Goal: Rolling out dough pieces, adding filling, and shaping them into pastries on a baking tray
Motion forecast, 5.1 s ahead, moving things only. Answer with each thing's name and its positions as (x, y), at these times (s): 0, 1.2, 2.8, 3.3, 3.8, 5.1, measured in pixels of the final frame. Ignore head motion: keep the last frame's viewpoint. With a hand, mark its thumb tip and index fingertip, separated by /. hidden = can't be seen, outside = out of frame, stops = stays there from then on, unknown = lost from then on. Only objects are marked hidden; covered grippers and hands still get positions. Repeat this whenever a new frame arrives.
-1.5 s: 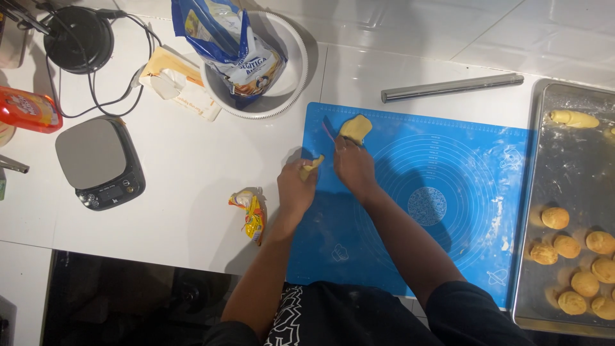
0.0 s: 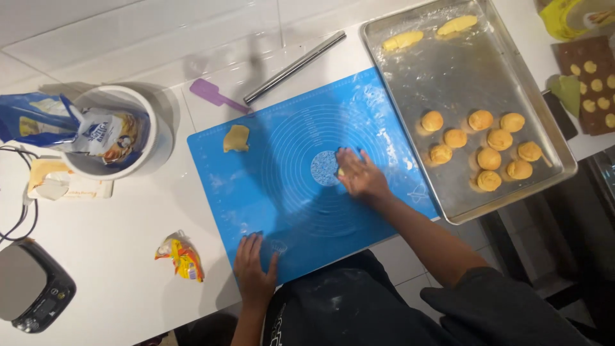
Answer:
steel rolling pin: (294, 67) (294, 67) (308, 65) (337, 131) (344, 164) (342, 141)
yellow dough piece: (341, 171) hidden (333, 168) (333, 168) (333, 168) (329, 147)
right hand: (338, 176)/(340, 155) (310, 171)/(312, 148) (307, 70)/(298, 60) (336, 140)/(329, 129) (345, 173)/(340, 161) (338, 127)/(341, 101)

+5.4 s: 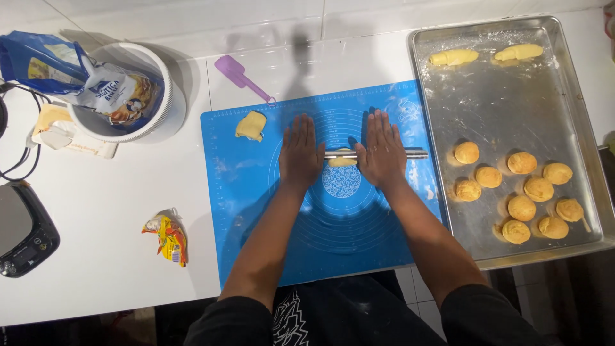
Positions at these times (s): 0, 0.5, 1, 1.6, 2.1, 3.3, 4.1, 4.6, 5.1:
steel rolling pin: (357, 154) (359, 191) (356, 168) (353, 166) (351, 156) (345, 154) (352, 192) (349, 224) (343, 164)
yellow dough piece: (342, 158) (344, 192) (342, 175) (341, 174) (333, 169) (336, 166) (339, 173) (338, 184) (338, 183)
left hand: (324, 142)/(311, 119) (320, 199)/(313, 174) (332, 173)/(310, 150) (344, 204)/(347, 185) (354, 206)/(348, 183) (318, 132)/(306, 112) (321, 190)/(310, 166) (314, 245)/(314, 226) (306, 171)/(305, 160)
right hand: (356, 142)/(370, 117) (356, 211)/(370, 181) (356, 172)/(366, 147) (352, 159)/(363, 139) (341, 147)/(358, 122) (367, 126)/(368, 114) (364, 194)/(376, 168) (368, 247)/(383, 228) (370, 178)/(378, 165)

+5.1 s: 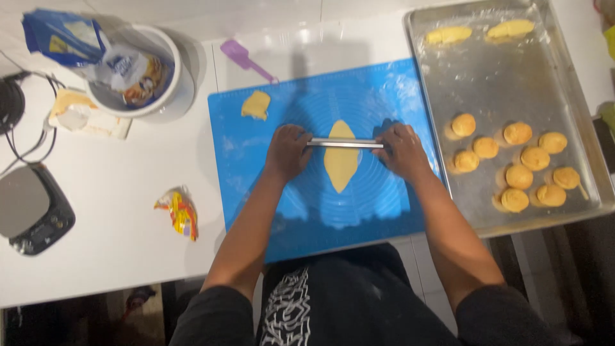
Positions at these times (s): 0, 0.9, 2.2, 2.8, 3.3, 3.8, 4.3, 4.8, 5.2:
steel rolling pin: (346, 143) (350, 196) (406, 128) stops
yellow margarine sachet: (180, 212) (180, 212) (320, 184) (364, 165) (352, 178) (353, 174) (356, 172) (356, 171) (358, 155)
left hand: (310, 148)/(309, 138) (314, 194)/(311, 171) (313, 199)/(307, 195) (241, 214)/(222, 206) (227, 210)/(213, 209) (227, 210)/(213, 210) (228, 210)/(213, 210) (228, 209)/(214, 209) (223, 212)/(214, 213)
right hand: (372, 153)/(380, 140) (364, 203)/(379, 178) (296, 193)/(311, 167) (362, 173)/(372, 162) (354, 182)/(362, 177) (354, 176)/(363, 172) (354, 172)/(361, 171) (355, 171)/(363, 170) (353, 161)/(355, 152)

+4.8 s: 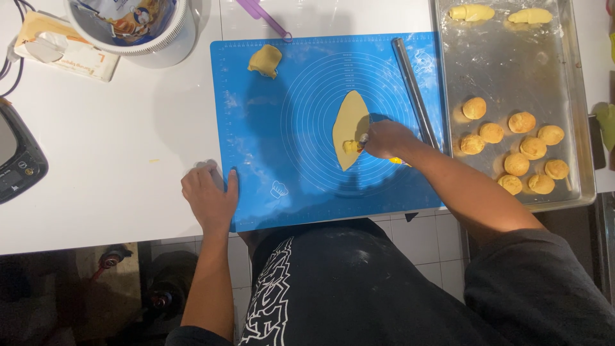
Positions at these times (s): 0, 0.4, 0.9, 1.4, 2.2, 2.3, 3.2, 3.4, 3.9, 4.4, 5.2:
yellow dough piece: (350, 130) (350, 130) (350, 130) (357, 123) (359, 121) (360, 120) (359, 114) (358, 115) (360, 112) (361, 109) (347, 89)
yellow margarine sachet: (367, 142) (377, 125) (174, 155) stops
left hand: (231, 170)/(214, 168) (224, 172)/(214, 173) (280, 201)/(273, 199) (338, 162)/(340, 161) (346, 153)/(344, 153) (349, 151)/(347, 151) (345, 140)/(351, 127) (337, 135)/(343, 132) (341, 136)/(346, 124) (336, 131)/(338, 125) (353, 98)/(346, 64)
right hand: (364, 143)/(371, 143) (368, 131)/(369, 122) (250, 163)/(250, 155) (346, 165)/(350, 162) (354, 159)/(358, 156) (359, 154)/(360, 154) (359, 138)/(365, 126) (368, 136)/(369, 129) (362, 139)/(368, 128) (386, 128)/(375, 124) (352, 80)/(365, 58)

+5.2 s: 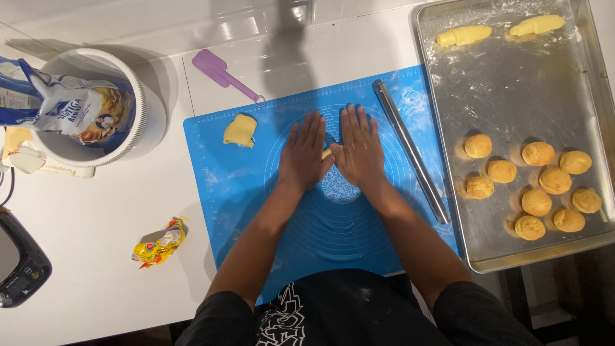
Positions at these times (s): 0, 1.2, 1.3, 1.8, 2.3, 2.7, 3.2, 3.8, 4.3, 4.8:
yellow dough piece: (327, 153) (325, 124) (325, 126) (334, 137) (363, 160) (511, 96) (540, 62) (535, 63) (541, 60) (540, 61)
left hand: (337, 156)/(325, 120) (286, 177)/(285, 162) (305, 161)/(301, 145) (328, 148)/(326, 132) (351, 173)/(361, 139) (499, 98)/(486, 92) (532, 64)/(526, 58) (525, 68)/(527, 63) (530, 64)/(527, 56) (530, 78)/(537, 38)
right hand: (331, 142)/(345, 113) (340, 140)/(325, 108) (339, 140)/(325, 115) (340, 153)/(332, 123) (370, 169)/(361, 155) (530, 111)/(528, 85) (551, 67)/(558, 52) (557, 67)/(552, 60) (578, 61)/(580, 40) outside

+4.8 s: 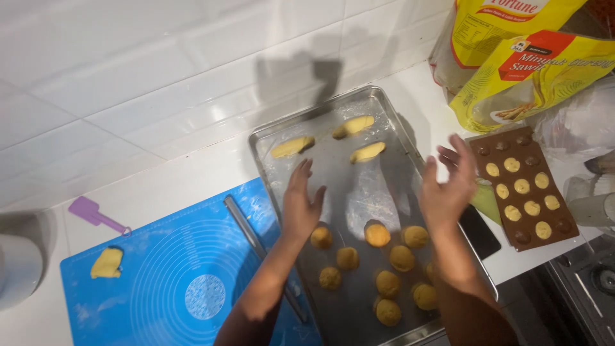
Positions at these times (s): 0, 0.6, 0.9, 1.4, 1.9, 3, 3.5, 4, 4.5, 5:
yellow dough piece: (107, 263) (107, 263) (106, 264) (126, 307) hidden hidden hidden hidden hidden hidden
left hand: (322, 187)/(311, 159) (48, 334)/(45, 328) (110, 281)/(79, 262) (105, 318)/(115, 298) outside outside outside outside outside outside
right hand: (430, 162)/(452, 138) outside outside outside (191, 321)/(192, 303) (189, 288)/(189, 257) (170, 291)/(152, 267) (151, 300)/(140, 274) (168, 332)/(158, 312) (188, 330)/(177, 314)

